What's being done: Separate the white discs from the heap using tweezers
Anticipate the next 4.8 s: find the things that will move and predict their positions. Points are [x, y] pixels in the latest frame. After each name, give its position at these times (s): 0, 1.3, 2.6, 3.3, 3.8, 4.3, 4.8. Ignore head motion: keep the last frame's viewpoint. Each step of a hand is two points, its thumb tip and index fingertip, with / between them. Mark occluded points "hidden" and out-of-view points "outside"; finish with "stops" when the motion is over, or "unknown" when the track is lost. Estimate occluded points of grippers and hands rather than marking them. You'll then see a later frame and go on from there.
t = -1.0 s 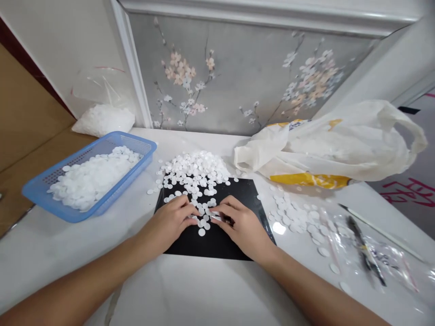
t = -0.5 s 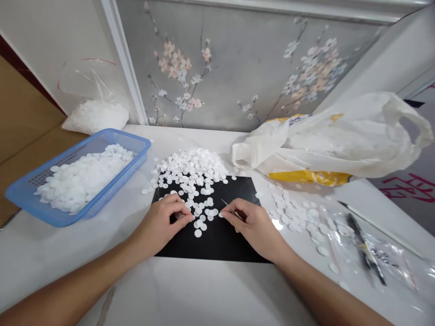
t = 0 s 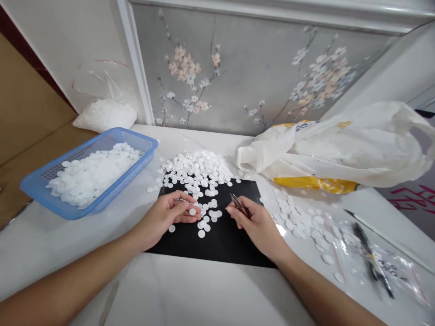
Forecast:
metal tweezers: [239, 206] [220, 214] [234, 196] [230, 210] [233, 198] [232, 199] [222, 209]
left hand: [194, 199]/[194, 204] [203, 213]/[196, 210] [194, 211]/[188, 209] [191, 203]/[190, 200] [191, 212]/[193, 215] [193, 214]/[189, 219] [186, 198]/[187, 205]
right hand: [227, 206]/[229, 213] [198, 222]/[205, 223] [224, 200]/[230, 205] [217, 212]/[220, 217] [225, 206]/[223, 206] [223, 208]/[225, 210] [213, 213]/[216, 216]

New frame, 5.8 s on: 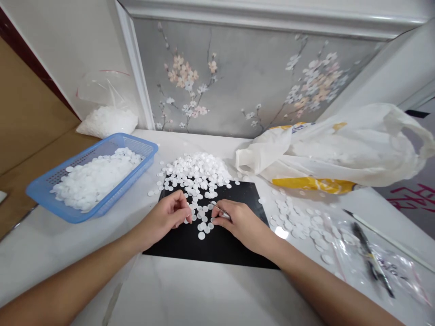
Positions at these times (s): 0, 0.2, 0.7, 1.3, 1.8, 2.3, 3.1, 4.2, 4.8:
metal tweezers: [223, 213] [226, 214] [225, 219] [224, 219] [228, 214] [223, 219] [214, 216] [212, 227] [215, 223]
left hand: [190, 210]/[185, 212] [185, 216]/[191, 213] [202, 225]/[205, 228] [198, 225]/[196, 230] [195, 213]/[191, 218] [192, 206]/[195, 209] [205, 218]/[199, 217] [193, 236]/[193, 231] [193, 234]/[190, 235]
right hand: [216, 218]/[217, 222] [217, 220]/[219, 224] [216, 229]/[218, 228] [217, 229]/[218, 232] [219, 228]/[222, 230] [215, 226]/[214, 225] [196, 229]/[205, 230] [202, 233]/[200, 235] [209, 231]/[204, 233]

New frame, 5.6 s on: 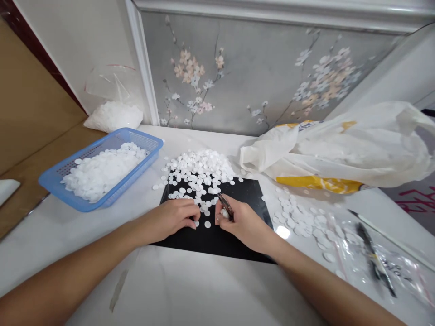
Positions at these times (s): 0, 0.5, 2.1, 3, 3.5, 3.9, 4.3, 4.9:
metal tweezers: [226, 206] [222, 209] [127, 119] [216, 181] [214, 156] [213, 184] [229, 205] [236, 229]
left hand: [197, 221]/[195, 227] [198, 212]/[196, 218] unknown
right hand: [219, 218]/[218, 219] [210, 220]/[211, 220] [116, 132]/[123, 129] [216, 179]/[209, 181] [209, 156]/[211, 152] [208, 186]/[207, 180] [223, 211]/[216, 197] [223, 228]/[219, 226]

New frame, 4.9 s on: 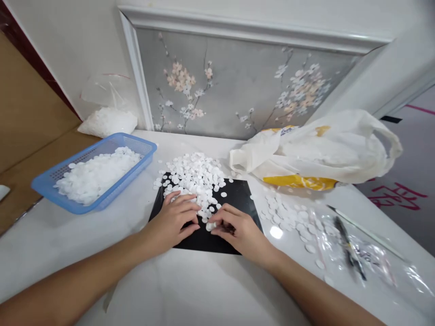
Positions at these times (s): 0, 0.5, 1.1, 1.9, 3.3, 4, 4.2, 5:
metal tweezers: [226, 226] [233, 229] [233, 228] [236, 226] [235, 214] [227, 230] [233, 225] [229, 230]
left hand: [197, 224]/[197, 226] [201, 230]/[202, 228] [206, 234]/[208, 234] [199, 231]/[212, 233] [204, 216]/[203, 220] [204, 238]/[207, 238] [201, 230]/[201, 234] [183, 224]/[194, 236]
right hand: [215, 227]/[211, 225] [218, 227]/[216, 230] [224, 229]/[225, 230] [224, 227]/[220, 229] [228, 221]/[232, 226] [222, 237]/[226, 239] [224, 234]/[224, 236] [217, 239]/[222, 241]

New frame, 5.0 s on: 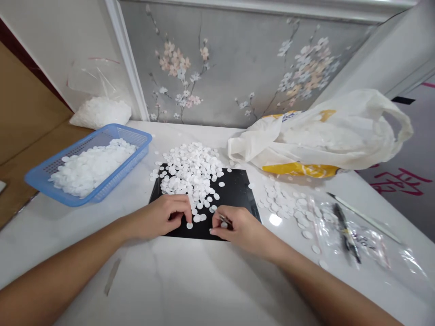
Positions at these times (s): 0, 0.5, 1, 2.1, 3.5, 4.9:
metal tweezers: [224, 219] [217, 212] [220, 197] [226, 200] [229, 197] [227, 197]
left hand: [179, 215]/[190, 226] [198, 223]/[195, 220] [192, 212]/[189, 218] [190, 215]/[195, 214] [198, 213]/[197, 221] [173, 194]/[171, 203]
right hand: [213, 228]/[218, 230] [204, 219]/[207, 217] [210, 209]/[210, 207] [211, 206]/[213, 209] [217, 204]/[219, 208] [214, 205]/[217, 205]

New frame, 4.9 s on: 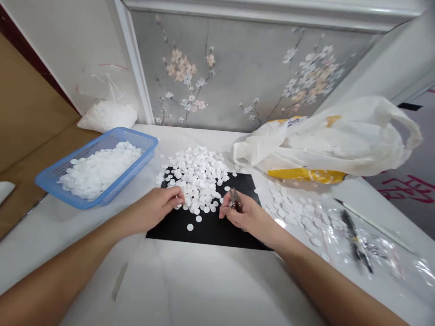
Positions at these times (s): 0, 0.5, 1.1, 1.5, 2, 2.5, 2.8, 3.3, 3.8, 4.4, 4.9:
metal tweezers: [235, 201] [206, 215] [211, 218] [206, 221] [215, 209] [225, 201] [235, 199] [228, 209] [237, 211] [235, 211] [227, 207]
left hand: [181, 198]/[179, 206] [143, 233]/[146, 228] [187, 225]/[192, 221] [186, 225]/[191, 224] [200, 218]/[201, 221] [200, 210]/[195, 212] [169, 178]/[167, 186] [170, 208]/[166, 207] [171, 218]/[171, 209] [170, 217]/[167, 214] [172, 196]/[172, 197]
right hand: [222, 209]/[225, 210] [195, 221]/[201, 223] [200, 229]/[200, 229] [196, 233]/[200, 232] [200, 218]/[209, 224] [210, 202]/[207, 211] [220, 195]/[220, 209] [215, 214]/[216, 217] [226, 222]/[230, 220] [225, 216]/[230, 217] [216, 211]/[221, 214]

